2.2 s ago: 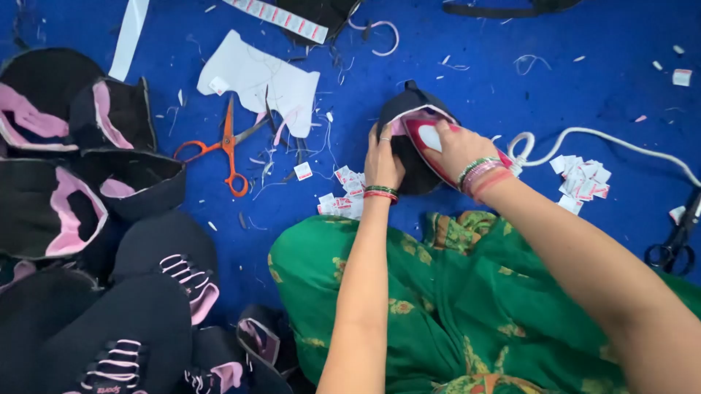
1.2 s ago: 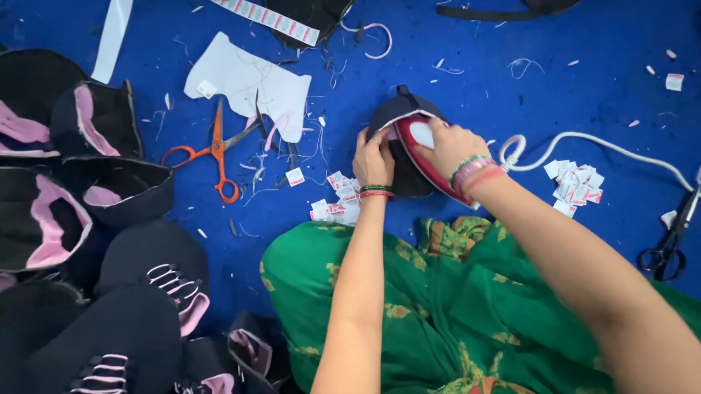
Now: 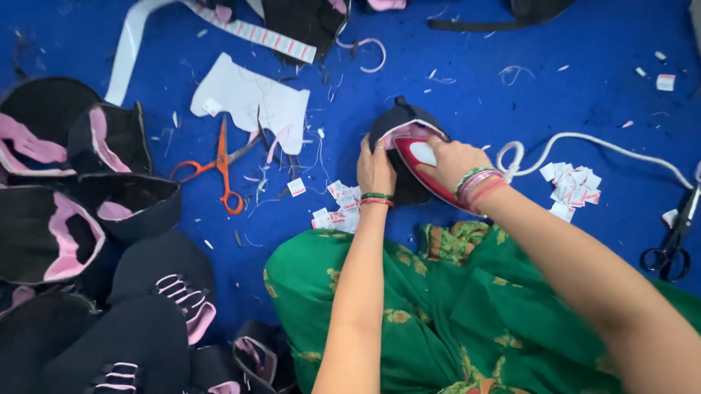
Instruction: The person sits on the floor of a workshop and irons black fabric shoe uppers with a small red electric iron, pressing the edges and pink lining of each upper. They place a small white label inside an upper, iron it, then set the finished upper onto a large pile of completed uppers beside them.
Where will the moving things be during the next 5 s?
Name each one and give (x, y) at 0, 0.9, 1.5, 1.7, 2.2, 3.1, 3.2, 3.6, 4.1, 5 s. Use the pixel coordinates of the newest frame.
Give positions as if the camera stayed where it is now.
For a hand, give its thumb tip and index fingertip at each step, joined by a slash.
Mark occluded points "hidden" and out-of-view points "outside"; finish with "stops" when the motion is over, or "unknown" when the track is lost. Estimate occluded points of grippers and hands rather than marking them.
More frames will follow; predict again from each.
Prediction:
small red electric iron: (434, 166) (492, 100) (469, 150) (487, 127) stops
black shoe upper with pink lining: (259, 357) (259, 357) (259, 357) (212, 341) (389, 164) (396, 159) (394, 157) (393, 154) (393, 157) (404, 157)
small white label: hidden hidden hidden hidden hidden hidden hidden hidden (303, 186) (411, 141)
left hand: (381, 153)/(381, 137) (325, 123)/(337, 93) (196, 350)/(194, 344) (167, 344)/(168, 331) (370, 204)/(351, 183) (373, 139)/(362, 132) (372, 137)/(360, 131) (319, 180)/(326, 176) (292, 185)/(302, 177) (405, 132)/(415, 131)
right hand: (418, 165)/(434, 146) (474, 111)/(488, 91) (457, 160)/(470, 142) (451, 163)/(461, 153) (421, 198)/(408, 182) (408, 201)/(419, 190) (402, 197)/(400, 147) (401, 202)/(383, 145) (400, 206)/(386, 151) (402, 207)/(412, 150)

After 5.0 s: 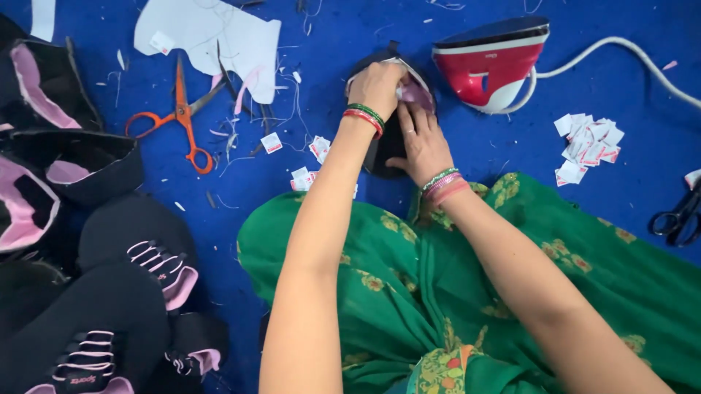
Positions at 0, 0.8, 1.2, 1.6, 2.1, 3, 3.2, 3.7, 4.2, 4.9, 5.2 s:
small red electric iron: (491, 66) (491, 66) (491, 66) (491, 66) (491, 66) (484, 90) (457, 166) (416, 129) (421, 140) (434, 144) (424, 142)
left hand: (393, 81)/(406, 78) (360, 119)/(365, 105) (361, 123)/(360, 120) (375, 138)/(387, 105) (378, 136)/(388, 104) (381, 135)/(389, 97) (385, 132)/(392, 99) (382, 133)/(390, 99) (382, 134)/(391, 97) (381, 133)/(376, 98) (381, 134)/(381, 97)
right hand: (391, 166)/(401, 102) (393, 163)/(401, 98) (392, 163)/(402, 99) (396, 159)/(403, 100) (397, 160)/(399, 96) (483, 92)/(521, 64) (453, 157)/(462, 115) (401, 118)/(414, 86) (410, 125)/(425, 95) (417, 120)/(437, 87) (410, 126)/(419, 92)

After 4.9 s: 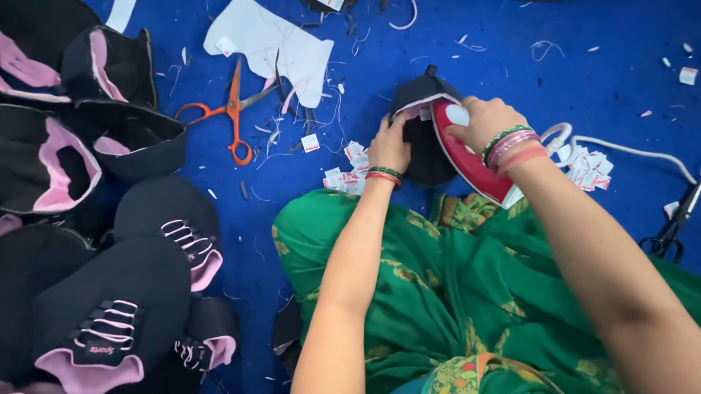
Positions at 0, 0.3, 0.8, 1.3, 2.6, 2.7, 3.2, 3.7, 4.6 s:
small red electric iron: (469, 149) (459, 148) (469, 145) (457, 139) (470, 135) (468, 129) (458, 153) (462, 138) (532, 53)
black shoe upper with pink lining: (425, 126) (429, 124) (432, 124) (430, 122) (434, 120) (434, 117) (437, 117) (429, 116) (417, 98)
left hand: (405, 143)/(404, 110) (405, 144)/(410, 110) (407, 143)/(408, 108) (406, 138)/(412, 106) (416, 143)/(409, 107) (416, 140)/(410, 107) (417, 139)/(412, 106) (409, 134)/(403, 105) (450, 148)/(448, 109)
right hand: (446, 130)/(465, 104) (440, 136)/(449, 107) (449, 135)/(469, 105) (438, 122)/(457, 95) (452, 112)/(479, 97) (449, 108)/(475, 93) (443, 142)/(470, 127) (448, 117)/(475, 103) (537, 63)/(566, 59)

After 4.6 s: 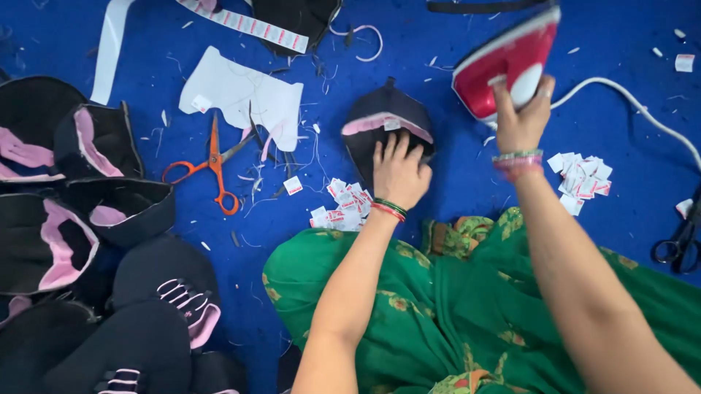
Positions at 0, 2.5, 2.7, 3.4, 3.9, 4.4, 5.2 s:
small red electric iron: (506, 68) (503, 92) stops
black shoe upper with pink lining: (164, 282) (218, 294) (261, 208) (393, 162) (401, 157) (403, 157) (422, 149)
small white label: (292, 185) (292, 185) (292, 185) (295, 186) (296, 186) (297, 185) (414, 137)
left hand: (425, 174)/(417, 138) (210, 269)/(195, 256) (287, 244)/(294, 227) (284, 177)/(285, 166) (296, 187)/(284, 184) (300, 191)/(287, 192) (412, 128)/(418, 129)
right hand: (494, 86)/(523, 78) (421, 391)/(406, 372) (441, 271)/(418, 249) (422, 183)/(428, 155) (397, 185)/(401, 141) (396, 186)/(402, 142) (408, 179)/(421, 147)

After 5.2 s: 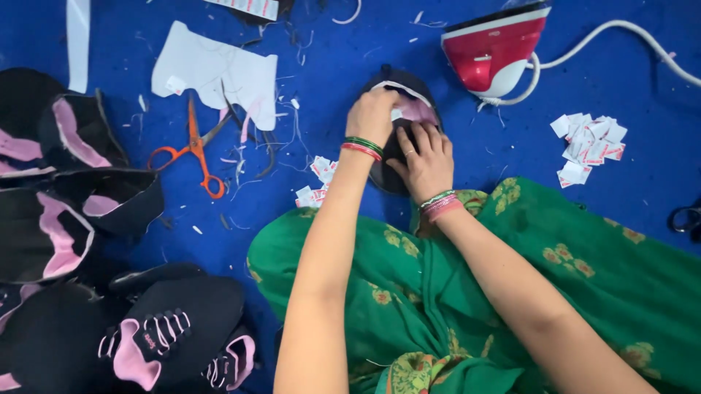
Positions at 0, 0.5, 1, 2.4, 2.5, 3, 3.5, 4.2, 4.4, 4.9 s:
small red electric iron: (493, 53) (493, 53) (493, 53) (503, 80) (490, 126) (441, 110) (447, 118) (438, 133) (434, 124) (455, 125)
black shoe upper with pink lining: (401, 129) (392, 127) (387, 119) (390, 119) stops
small white label: (395, 114) (394, 110) (385, 99) stops
left hand: (391, 105)/(399, 105) (388, 118)/(391, 106) (376, 136)/(381, 104) (381, 131)/(377, 106) (383, 132)/(378, 105) (382, 132)/(377, 104) (383, 132)/(380, 105) (377, 131)/(369, 107) (379, 129)/(372, 109) (376, 128)/(370, 102)
right hand: (391, 162)/(401, 127) (390, 161)/(398, 115) (392, 151)/(390, 105) (471, 100)/(502, 63) (451, 135)/(470, 92) (400, 123)/(413, 94) (406, 122)/(417, 88) (400, 132)/(409, 97) (396, 129)/(406, 98) (416, 137)/(423, 101)

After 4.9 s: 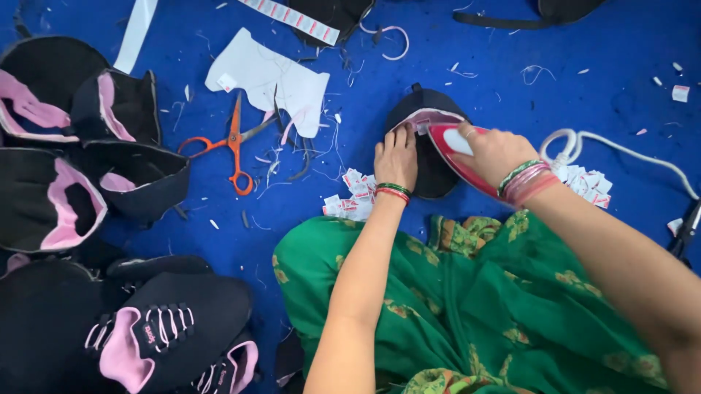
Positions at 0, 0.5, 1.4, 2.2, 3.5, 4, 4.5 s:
small red electric iron: (473, 159) (452, 156) (458, 160) (465, 157) (563, 104) (535, 111) (489, 71)
black shoe upper with pink lining: (425, 141) (424, 144) (427, 141) (425, 133) outside hidden hidden
left hand: (408, 147)/(406, 123) (410, 148)/(408, 125) (410, 148)/(416, 125) (415, 143)/(419, 118) outside outside/(443, 375) outside
right hand: (453, 156)/(462, 127) (435, 153)/(443, 123) (441, 142)/(456, 122) (446, 136)/(462, 118) (556, 124)/(573, 100) (530, 128)/(544, 108) (498, 92)/(498, 86)

